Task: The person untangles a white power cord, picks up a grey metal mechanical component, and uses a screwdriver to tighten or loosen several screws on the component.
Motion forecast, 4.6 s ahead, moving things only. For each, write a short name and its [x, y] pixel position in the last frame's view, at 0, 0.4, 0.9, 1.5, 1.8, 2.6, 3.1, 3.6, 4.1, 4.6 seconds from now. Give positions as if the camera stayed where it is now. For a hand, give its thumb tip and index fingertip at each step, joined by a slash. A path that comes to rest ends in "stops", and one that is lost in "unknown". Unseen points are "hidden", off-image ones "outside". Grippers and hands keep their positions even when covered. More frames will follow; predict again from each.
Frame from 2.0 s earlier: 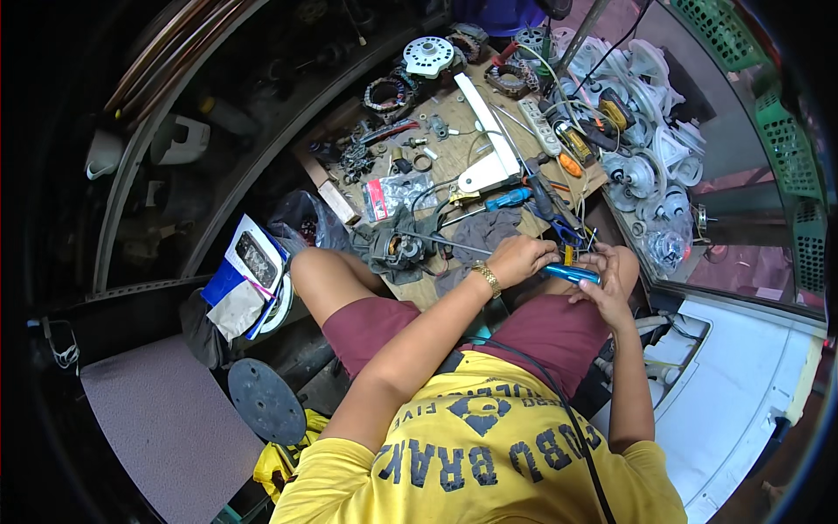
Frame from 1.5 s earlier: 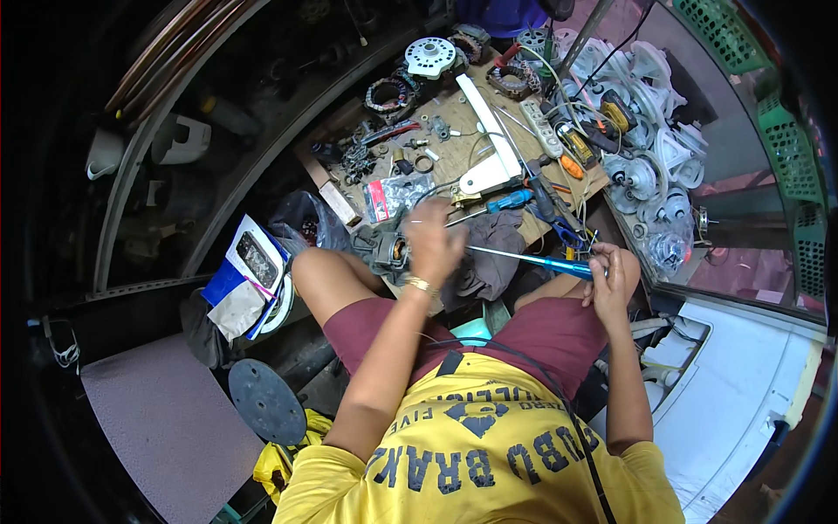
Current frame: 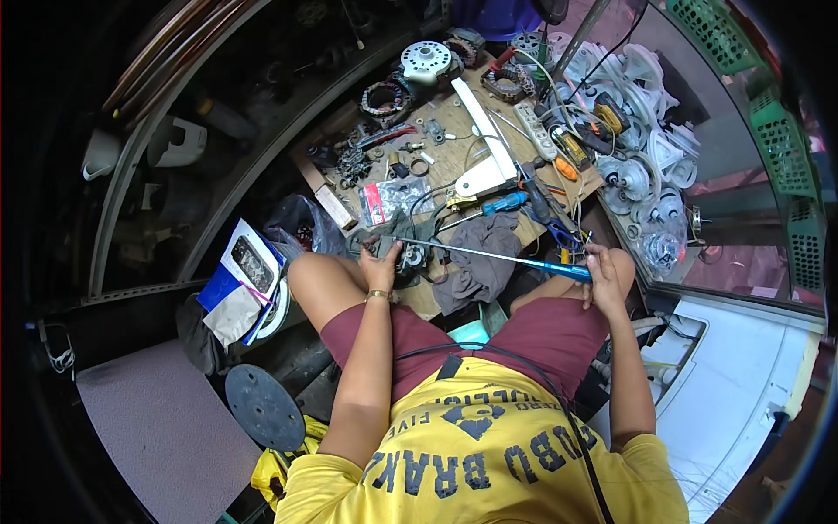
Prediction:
long blue-handled screwdriver: [503, 257] [499, 258] [496, 258] [492, 265] [488, 257] [491, 261] [488, 261] [481, 259] [478, 252] [477, 248]
left hand: [397, 243]/[376, 239] [397, 244]/[378, 238] [399, 246]/[378, 238] [397, 247]/[372, 241] [371, 256]/[361, 259] [380, 235]/[377, 240] [379, 241]/[378, 239] stops
right hand: [582, 266]/[587, 246] [581, 268]/[586, 247] [584, 265]/[585, 252] [559, 289]/[564, 276] [561, 283]/[567, 268] [555, 284]/[561, 274] [554, 274]/[562, 268] [547, 276]/[539, 260] [540, 265]/[529, 253] [531, 254]/[523, 250]

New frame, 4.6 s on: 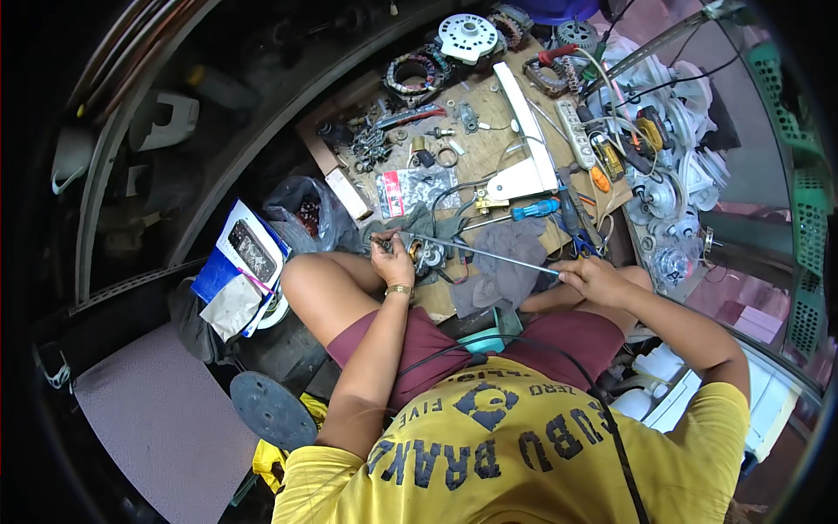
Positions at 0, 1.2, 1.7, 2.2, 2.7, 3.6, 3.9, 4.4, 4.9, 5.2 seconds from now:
long blue-handled screwdriver: [504, 258] [492, 236] [492, 236] [492, 236] [492, 236] [492, 236] [492, 236] [492, 236] [492, 236] [509, 237]
grey metal fan motor: [419, 252] [437, 242] [423, 242] [419, 246] [419, 246] [424, 252] [425, 244] stops
left hand: [394, 237]/[392, 239] [440, 265]/[410, 228] [438, 255]/[407, 220] [476, 273]/[461, 269] [494, 267]/[488, 260] [459, 243]/[440, 231] [435, 242]/[428, 234] [434, 252]/[412, 223] [432, 253]/[425, 221] [422, 229]/[427, 217]
right hand: [562, 279]/[553, 270] [516, 227]/[517, 222] [480, 163]/[480, 164] [485, 197]/[486, 193] [507, 268]/[504, 263] [492, 236]/[497, 232] [447, 232]/[451, 227] [444, 234]/[448, 229] [479, 226]/[478, 212] [545, 259]/[545, 243]

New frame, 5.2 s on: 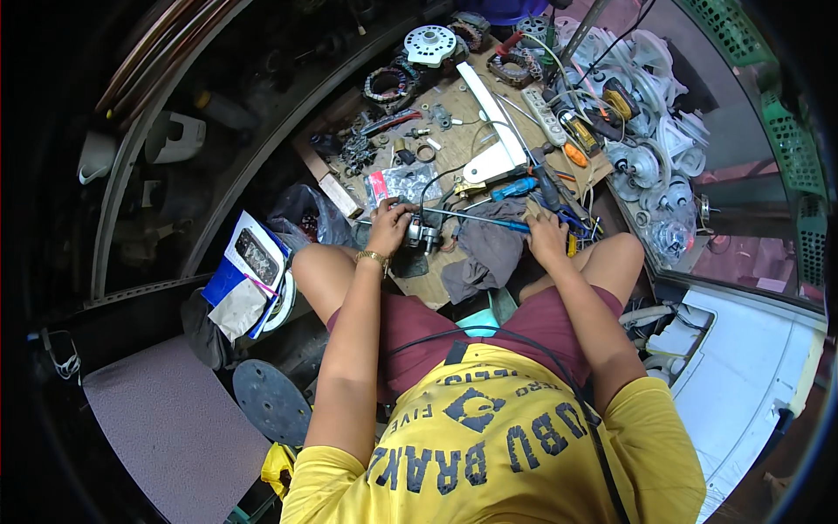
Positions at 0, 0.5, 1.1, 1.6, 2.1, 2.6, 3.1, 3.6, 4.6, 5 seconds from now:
long blue-handled screwdriver: [491, 220] [509, 234] [506, 245] [504, 252] [505, 253] [509, 246] [508, 248] [510, 235] [501, 222] [496, 225]
left hand: [407, 221]/[411, 210] [413, 220]/[411, 215] [413, 219]/[411, 214] [412, 219]/[410, 213] [413, 218]/[411, 214] [414, 218]/[413, 213] [415, 220]/[414, 213] [415, 227]/[411, 212] [422, 239]/[408, 212] [449, 231]/[451, 234]
right hand: [529, 237]/[527, 221] [572, 262]/[575, 252] [574, 274]/[575, 264] [565, 282]/[566, 275] [570, 285]/[571, 277] [570, 271]/[571, 269] [524, 256]/[524, 252] [517, 241]/[523, 236] [500, 226]/[511, 219] [493, 229]/[502, 224]

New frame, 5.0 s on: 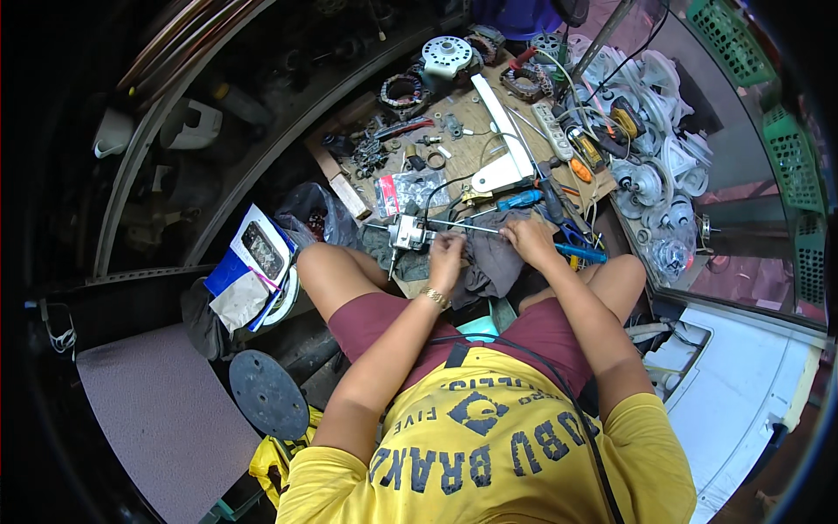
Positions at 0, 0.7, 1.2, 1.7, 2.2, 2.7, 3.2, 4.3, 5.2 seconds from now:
long blue-handled screwdriver: [504, 233] [518, 233] [513, 231] [512, 232] [510, 233] [515, 233] [513, 221] [503, 191] [536, 208]
left hand: [458, 236]/[459, 239] [469, 216]/[473, 222] [474, 214]/[479, 216] [474, 216]/[477, 220] [470, 219]/[467, 220] [469, 225]/[469, 220] [434, 238]/[393, 218] [425, 240]/[407, 218] [431, 238]/[392, 230]
right hand: [500, 238]/[510, 233] [517, 241]/[526, 233] [514, 236]/[521, 228] [509, 235]/[517, 227] [500, 233]/[507, 228] [561, 266]/[565, 241] [568, 260]/[566, 240] [548, 236]/[527, 223] [567, 239]/[565, 248]

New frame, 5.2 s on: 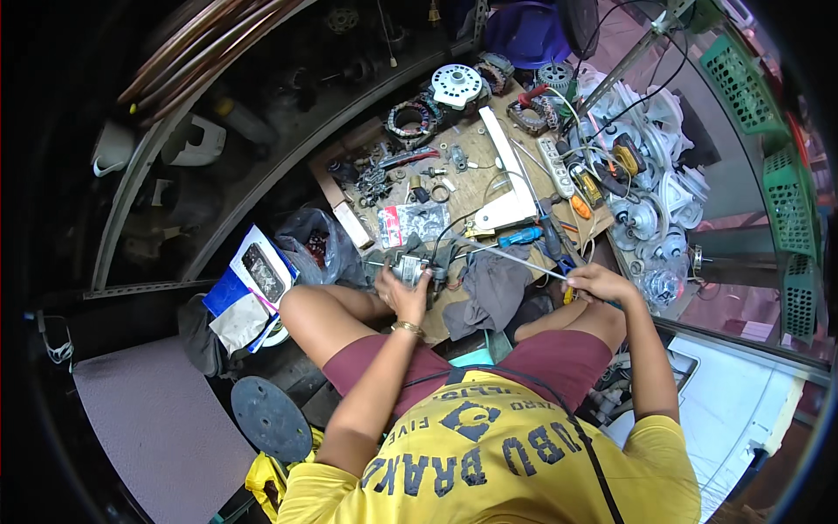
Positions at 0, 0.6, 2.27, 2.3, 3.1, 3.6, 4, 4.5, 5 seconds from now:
long blue-handled screwdriver: [540, 269] [469, 257] [489, 283] stops
grey metal fan motor: [411, 271] [404, 270] [448, 242] [442, 244] [437, 246] [444, 247] [442, 254] [450, 257] [440, 246]
claw hammer: [550, 232] [550, 232] hidden hidden [549, 194] [499, 246] [490, 248] [501, 189] [545, 228]
left hand: [431, 274]/[392, 265] [417, 249]/[408, 278] [458, 268]/[430, 232] [457, 268]/[428, 233] [454, 269]/[421, 239] [461, 264]/[428, 239] [458, 270]/[426, 242] [459, 279]/[433, 243] [457, 270]/[422, 238]
right hand: [564, 281]/[560, 288] [460, 268]/[466, 245] [550, 177]/[552, 177] [555, 192]/[556, 191] [547, 194]/[553, 179] [495, 250]/[500, 241] [484, 250]/[496, 244] [490, 197]/[493, 193] [519, 231]/[521, 242]

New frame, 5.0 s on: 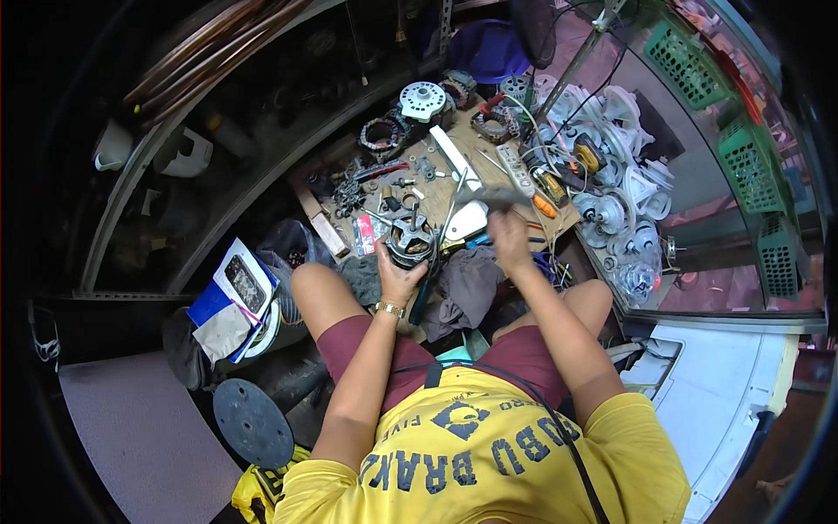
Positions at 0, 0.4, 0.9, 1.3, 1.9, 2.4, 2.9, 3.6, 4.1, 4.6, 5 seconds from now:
long blue-handled screwdriver: [441, 238] [441, 238] [441, 238] [441, 238] [441, 238] [437, 249] [429, 250] [503, 213] stops
grey metal fan motor: [409, 241] [398, 245] [424, 243] [424, 242] [412, 238] [391, 265] [389, 253] [389, 256] [393, 258] [385, 257] [387, 249]
claw hammer: [501, 210] [533, 223] [512, 215] stops
left hand: [426, 264]/[392, 236] [419, 263]/[384, 239] [431, 268]/[404, 233] [433, 267]/[405, 232] [427, 260]/[395, 233] [370, 256]/[388, 252] [367, 250]/[390, 248] [395, 255]/[367, 225] [395, 279]/[376, 246] [394, 269]/[374, 245] [393, 266]/[369, 246]
right hand: [481, 220]/[484, 233] [528, 224]/[532, 220] [453, 228]/[448, 210] [443, 223]/[459, 216] [437, 209]/[446, 202] [420, 296]/[423, 285] [425, 286]/[437, 266] [506, 231]/[509, 222] [465, 209]/[459, 196] [390, 245]/[389, 240] [396, 255]/[399, 254]

